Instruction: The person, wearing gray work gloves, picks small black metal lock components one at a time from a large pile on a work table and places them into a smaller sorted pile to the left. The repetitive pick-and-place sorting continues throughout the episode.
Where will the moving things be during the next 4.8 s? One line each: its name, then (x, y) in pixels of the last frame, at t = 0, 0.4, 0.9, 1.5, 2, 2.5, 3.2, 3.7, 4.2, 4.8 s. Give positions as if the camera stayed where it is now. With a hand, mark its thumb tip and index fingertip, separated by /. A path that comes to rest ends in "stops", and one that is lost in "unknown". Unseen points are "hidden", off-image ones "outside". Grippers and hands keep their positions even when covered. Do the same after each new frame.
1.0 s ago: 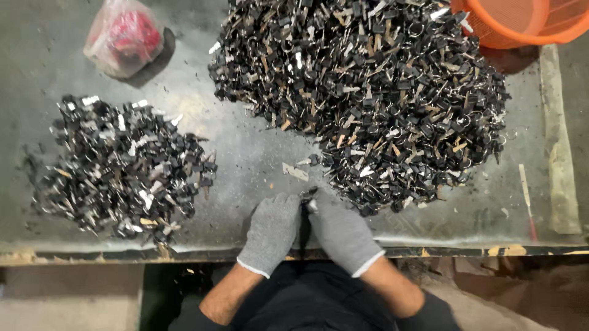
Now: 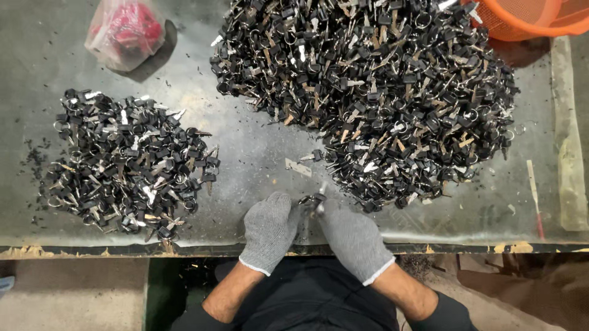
black-headed keys on a ring: (313, 200) (311, 194) (312, 202) (310, 201) (309, 200) (281, 193) (218, 177) stops
black-headed keys on a ring: (315, 155) (315, 155) (315, 155) (315, 155) (315, 155) (315, 155) (304, 183) stops
small metal trimming blade: (319, 209) (316, 202) (324, 208) (318, 215) (317, 210) (310, 205) (318, 205) (319, 195) (309, 196) (311, 192)
left hand: (298, 209)/(288, 210) (299, 213)/(297, 209) (299, 212)/(293, 209) (299, 211)/(297, 209) (302, 212)/(294, 214) (282, 206)/(278, 209) (298, 201)/(291, 183) (294, 203)/(297, 191) (293, 200)/(298, 190) (292, 204)/(295, 185)
right hand: (321, 221)/(330, 199) (309, 215)/(317, 207) (329, 220)/(334, 204) (320, 223)/(327, 208) (318, 221)/(324, 197) (314, 217)/(321, 205) (319, 216)/(326, 194) (315, 204)/(323, 197) (314, 201)/(323, 198) (306, 206)/(315, 194)

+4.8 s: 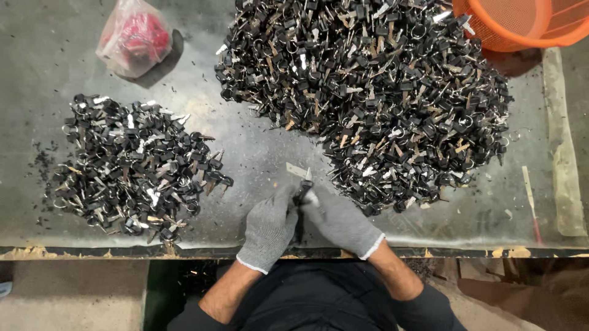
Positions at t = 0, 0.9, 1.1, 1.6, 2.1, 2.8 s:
black-headed keys on a ring: (305, 188) (312, 202) (311, 200) (308, 194) (308, 190) (306, 189)
small metal trimming blade: (311, 197) (312, 230) (312, 225) (311, 212) (314, 207) (318, 201)
left hand: (293, 209)/(296, 190) (292, 207)/(304, 194) (318, 203)/(332, 196) (301, 208)/(299, 194) (298, 209)/(299, 197) (300, 201)/(295, 183)
right hand: (307, 210)/(315, 199) (314, 246)/(322, 221) (304, 242)/(313, 236) (309, 223)/(320, 201) (320, 212)/(321, 209) (317, 211)/(322, 196)

